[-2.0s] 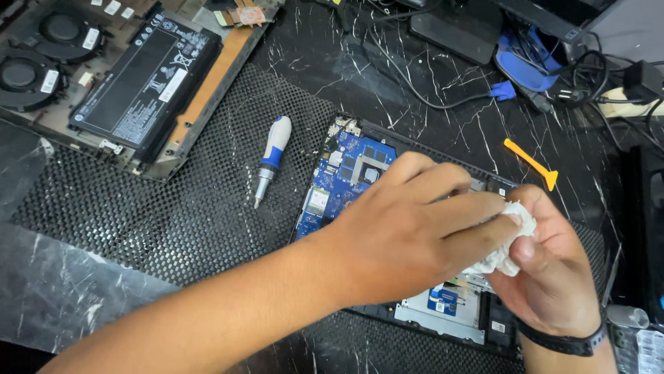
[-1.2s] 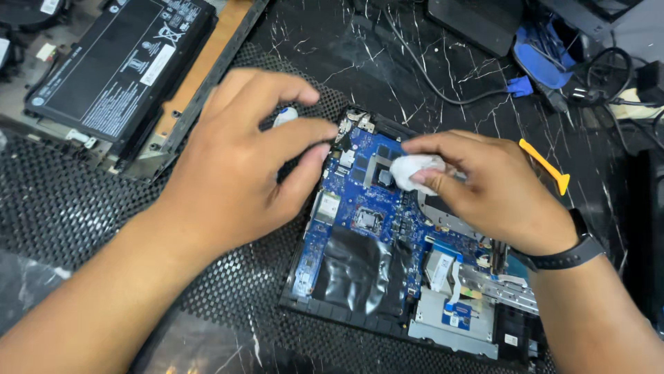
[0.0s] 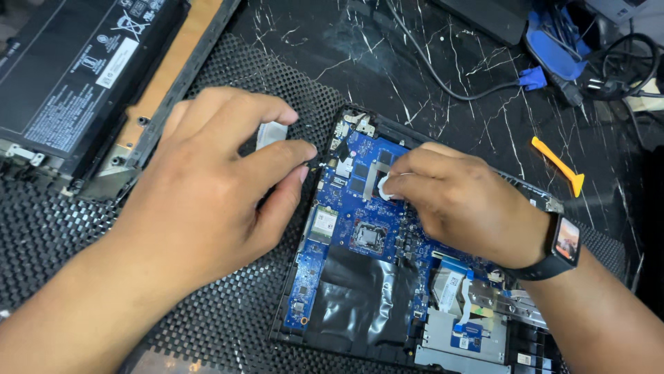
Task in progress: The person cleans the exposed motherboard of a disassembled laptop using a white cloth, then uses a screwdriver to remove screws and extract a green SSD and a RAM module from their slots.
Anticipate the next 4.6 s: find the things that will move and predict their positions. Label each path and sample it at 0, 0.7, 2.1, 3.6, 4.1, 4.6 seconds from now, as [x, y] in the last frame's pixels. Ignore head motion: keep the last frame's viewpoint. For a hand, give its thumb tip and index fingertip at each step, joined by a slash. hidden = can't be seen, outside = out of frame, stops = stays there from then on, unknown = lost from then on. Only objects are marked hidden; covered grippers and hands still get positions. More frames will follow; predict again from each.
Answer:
crumpled white cloth: [387, 187] [388, 181] [406, 190] [400, 177] [410, 181] [406, 186]
right hand: [413, 185]/[387, 190] [415, 178]/[386, 185] [433, 193]/[400, 199] [412, 173]/[395, 172] [413, 182]/[403, 178] [415, 190]/[400, 185]

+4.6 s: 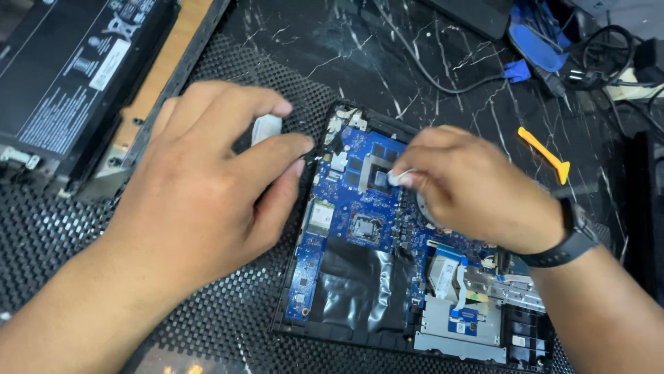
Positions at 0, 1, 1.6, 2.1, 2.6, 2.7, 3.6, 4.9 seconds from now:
crumpled white cloth: [399, 178] [459, 182] [558, 314] [509, 281] [603, 247] [602, 238] [594, 288] [395, 170]
left hand: [291, 160]/[299, 148] [289, 163]/[300, 149] [547, 360]/[519, 252] [501, 279]/[482, 250] outside outside [550, 280]/[644, 298] [251, 104]/[246, 68]
right hand: [408, 180]/[394, 176] [453, 190]/[430, 180] [583, 291]/[579, 263] [544, 255]/[518, 267] [518, 256]/[572, 243] [545, 246]/[585, 246] [570, 283]/[601, 241] [417, 170]/[389, 165]

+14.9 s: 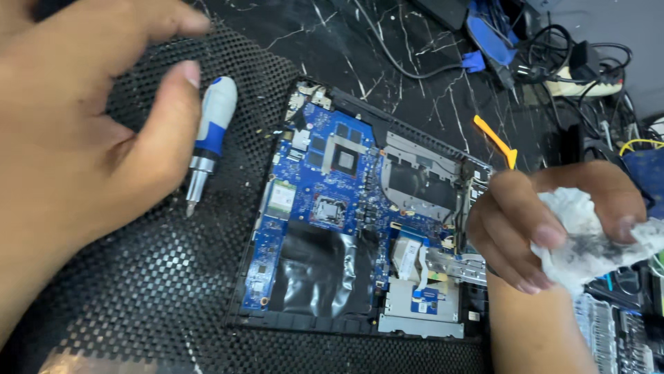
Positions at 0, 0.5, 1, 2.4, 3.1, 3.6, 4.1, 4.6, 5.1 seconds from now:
crumpled white cloth: [586, 241] [593, 208] [520, 189] [336, 208] [324, 212] [317, 216] [317, 214] [418, 195] [353, 204]
right hand: [625, 244]/[586, 237] [576, 230]/[613, 203] [542, 197]/[542, 180] [344, 211]/[325, 197] [337, 190]/[321, 204] [319, 216]/[318, 208] [315, 216]/[320, 204] [415, 203]/[413, 177] [358, 195]/[338, 190]

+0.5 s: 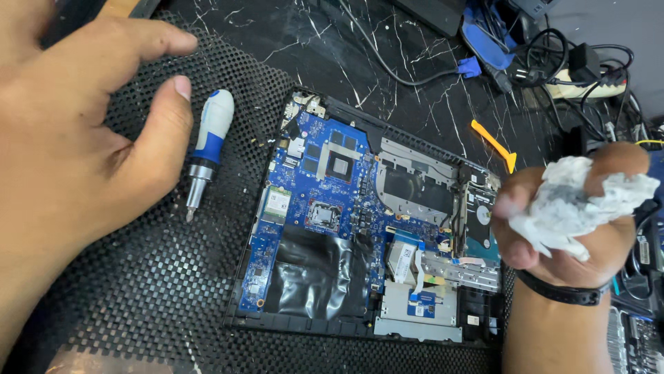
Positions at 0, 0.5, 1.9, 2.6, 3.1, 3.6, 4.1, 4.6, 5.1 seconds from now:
crumpled white cloth: [576, 206] [504, 188] [328, 210] [316, 215] [310, 218] [310, 217] [409, 196] [344, 206] [326, 207]
left hand: [171, 82]/[179, 42] [173, 76]/[183, 44] [263, 152]/[271, 155] [243, 132]/[260, 143] [243, 134]/[264, 138] [247, 130]/[262, 130] [240, 129]/[253, 127] [233, 124]/[249, 127] [228, 127]/[244, 127]
right hand: [560, 227]/[594, 200] [526, 196]/[525, 179] [337, 214]/[318, 200] [329, 193]/[313, 207] [312, 218]/[310, 210] [308, 218]/[312, 206] [405, 204]/[403, 179] [349, 197]/[330, 193] [339, 191]/[317, 199]

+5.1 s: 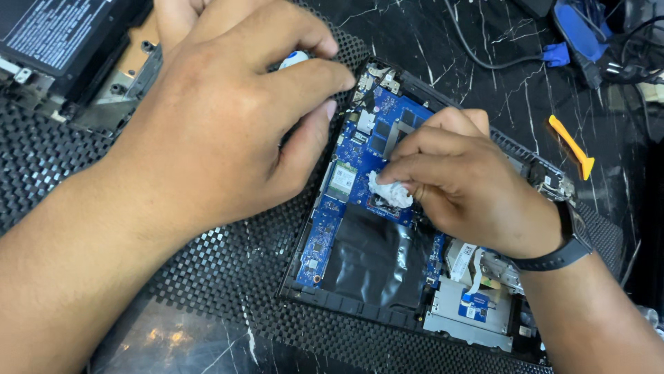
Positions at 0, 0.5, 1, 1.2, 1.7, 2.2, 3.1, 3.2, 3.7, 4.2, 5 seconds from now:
crumpled white cloth: [390, 191] [397, 191] [405, 196] [385, 194] [382, 197] [389, 197] [405, 217] [405, 203] [409, 210] [402, 218] outside
left hand: [318, 90]/[336, 91] [319, 87]/[335, 88] [316, 85]/[334, 81] [319, 80]/[336, 80] [319, 79]/[335, 80] [320, 78]/[336, 75] [311, 75]/[327, 67] [312, 78]/[328, 73] [315, 75]/[330, 69] [312, 74]/[331, 69] [361, 99]/[384, 82]
right hand: [405, 176]/[383, 181] [410, 178]/[391, 182] [417, 188]/[395, 188] [399, 181]/[378, 189] [402, 179]/[375, 190] [403, 183]/[379, 193] [408, 209]/[393, 211] [411, 198]/[391, 200] [419, 199]/[395, 206] [416, 212]/[394, 217] outside

